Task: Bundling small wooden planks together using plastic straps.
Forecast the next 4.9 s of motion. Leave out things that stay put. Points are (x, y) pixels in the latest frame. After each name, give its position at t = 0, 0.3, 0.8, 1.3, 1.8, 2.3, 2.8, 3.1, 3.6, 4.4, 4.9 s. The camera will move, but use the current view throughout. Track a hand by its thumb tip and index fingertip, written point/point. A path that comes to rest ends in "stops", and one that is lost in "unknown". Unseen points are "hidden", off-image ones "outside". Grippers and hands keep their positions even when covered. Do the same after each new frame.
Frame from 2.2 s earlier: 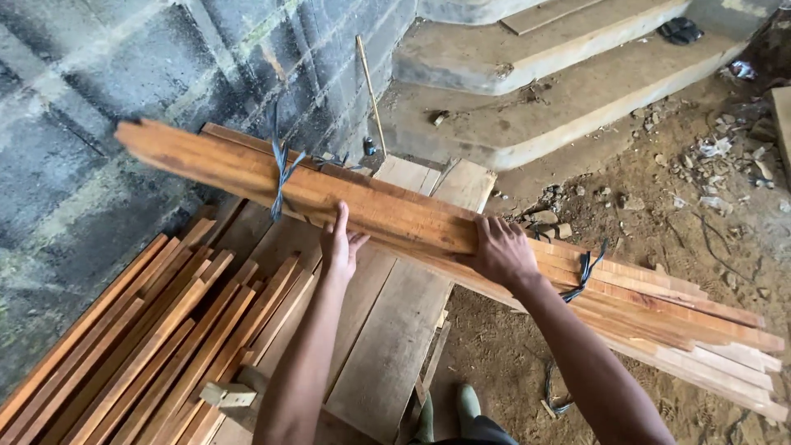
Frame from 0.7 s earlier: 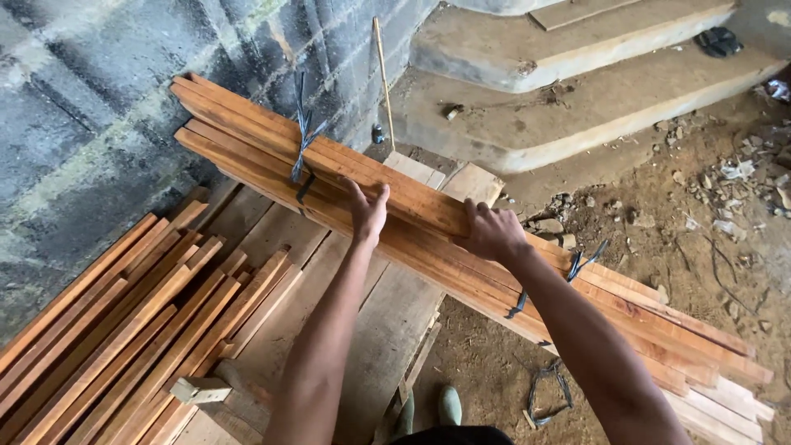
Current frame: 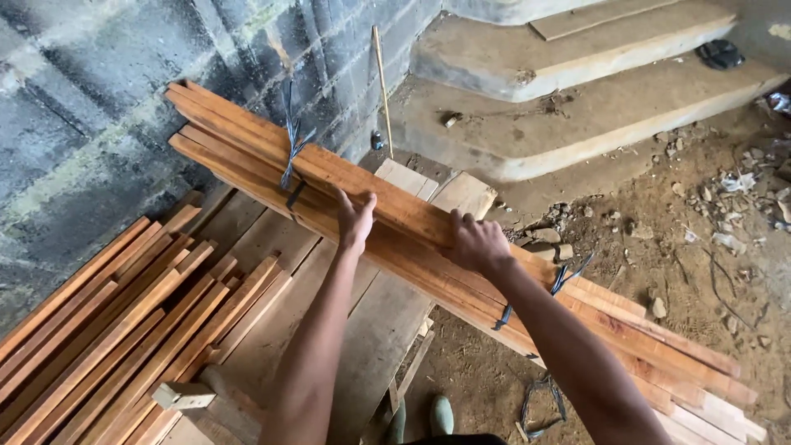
left hand: (374, 194)/(337, 185) (375, 193)/(334, 184) (372, 198)/(332, 186) (351, 243)/(327, 220) (321, 332)/(289, 305) outside outside outside outside outside outside
right hand: (434, 246)/(459, 207) (433, 246)/(458, 209) (424, 243)/(450, 204) (384, 271)/(393, 220) (356, 338)/(349, 281) outside/(257, 413) outside outside outside outside outside

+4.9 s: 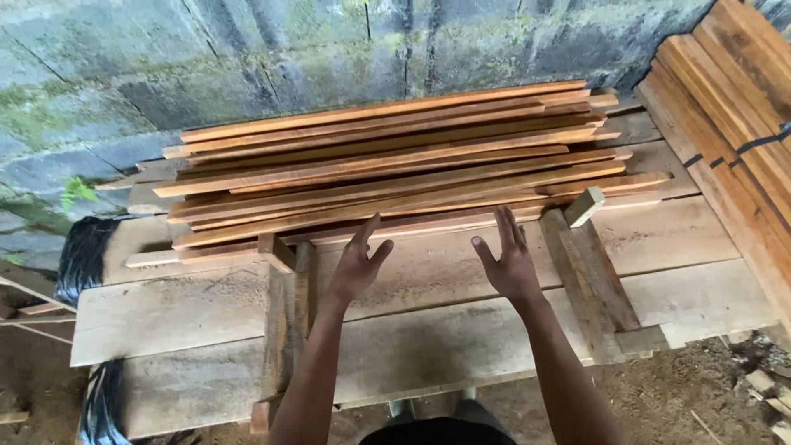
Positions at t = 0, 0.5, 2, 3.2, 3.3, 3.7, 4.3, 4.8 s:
long thin wooden plank: (381, 158) (381, 158) (385, 172) (391, 171) (393, 175) (405, 173) (420, 173) (423, 191)
left hand: (392, 242)/(377, 214) (395, 216)/(380, 191) (354, 151)/(345, 148) (361, 165)/(340, 148) (353, 171)/(332, 159) (329, 167)/(327, 156) (327, 194)/(307, 166) (311, 207)/(294, 191)
right hand: (475, 241)/(500, 208) (464, 216)/(485, 181) (443, 142)/(454, 125) (443, 157)/(455, 139) (447, 158)/(458, 138) (476, 149)/(481, 143) (510, 169)/(521, 141) (537, 182)/(540, 165)

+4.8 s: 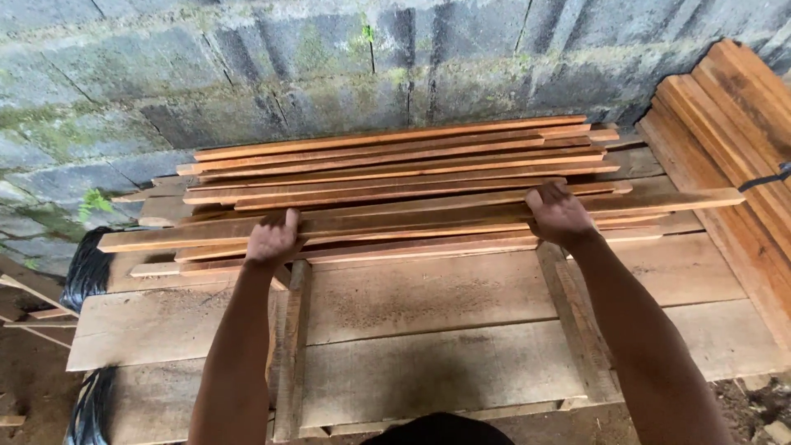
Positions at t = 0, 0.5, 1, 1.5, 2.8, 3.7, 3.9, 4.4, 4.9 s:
long thin wooden plank: (420, 219) (425, 236) (425, 254) (432, 287) (427, 294) stops
left hand: (307, 229)/(291, 213) (326, 257)/(311, 220) (322, 263)/(313, 248) (351, 300)/(340, 278) (360, 299)/(346, 298) (367, 288)/(349, 285) (412, 298)/(391, 286) (361, 312)/(336, 296) (359, 311)/(337, 293)
right hand: (528, 216)/(531, 200) (519, 246)/(530, 209) (530, 249)/(537, 235) (509, 291)/(515, 275) (484, 291)/(503, 290) (475, 282)/(498, 269) (445, 298)/(465, 271) (447, 305)/(471, 289) (448, 302)/(473, 287)

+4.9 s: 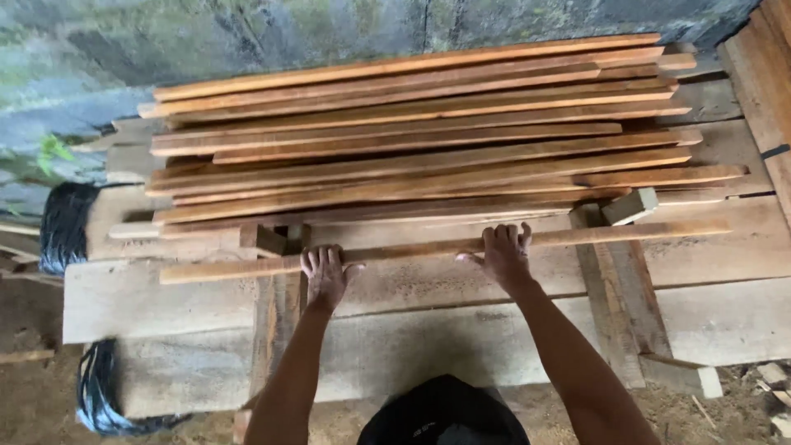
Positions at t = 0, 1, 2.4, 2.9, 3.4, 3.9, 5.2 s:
left hand: (362, 264)/(337, 245) (382, 255)/(356, 238) (383, 252)/(355, 240) (373, 238)/(353, 243) (363, 238)/(353, 251) (380, 237)/(369, 246) (335, 164)/(338, 152)
right hand: (459, 257)/(488, 240) (452, 252)/(474, 232) (465, 235)/(483, 238) (462, 243)/(490, 256) (472, 229)/(501, 250) (473, 227)/(485, 226) (494, 153)/(502, 141)

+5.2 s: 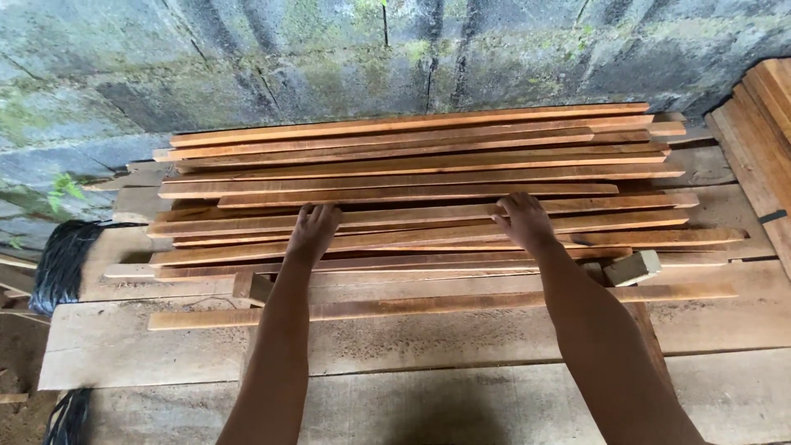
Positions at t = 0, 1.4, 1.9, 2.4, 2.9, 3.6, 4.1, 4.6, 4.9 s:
long thin wooden plank: (423, 215) (431, 223) (423, 232) (423, 243) (425, 250) (437, 307) (439, 322) (437, 319) (439, 315)
left hand: (332, 223)/(336, 212) (313, 224)/(315, 208) (327, 243)/(305, 216) (318, 242)/(305, 223) (327, 261)/(310, 232) (343, 318)/(317, 286) (345, 325)/(330, 304) (349, 323)/(334, 306) (363, 322)/(339, 301)
right hand: (492, 218)/(500, 207) (545, 220)/(548, 207) (530, 238)/(550, 206) (539, 236)/(552, 220) (541, 251)/(550, 220) (539, 307)/(561, 276) (527, 314)/(539, 290) (518, 314)/(526, 291) (502, 323)/(528, 301)

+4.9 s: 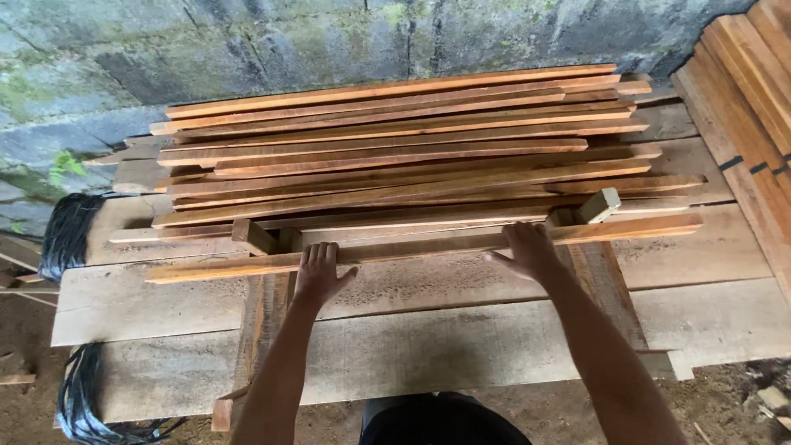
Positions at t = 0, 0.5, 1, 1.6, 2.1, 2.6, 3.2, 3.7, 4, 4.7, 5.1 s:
long thin wooden plank: (424, 247) (420, 238) (417, 237) (414, 240) (418, 233) stops
left hand: (356, 264)/(333, 247) (416, 253)/(404, 242) (416, 258)/(405, 238) (357, 264)/(329, 253) (352, 239)/(333, 255) (335, 224)/(331, 237) (340, 223)/(326, 230) (341, 220)/(332, 231) (339, 220)/(331, 226) (317, 201)/(307, 190) (325, 206)/(307, 185)
right hand: (485, 259)/(508, 241) (413, 253)/(416, 234) (418, 254)/(417, 233) (468, 254)/(494, 243) (468, 230)/(501, 246) (478, 215)/(491, 227) (481, 205)/(490, 212) (481, 200)/(491, 206) (479, 203)/(489, 208) (477, 184)/(484, 161) (473, 181)/(480, 159)

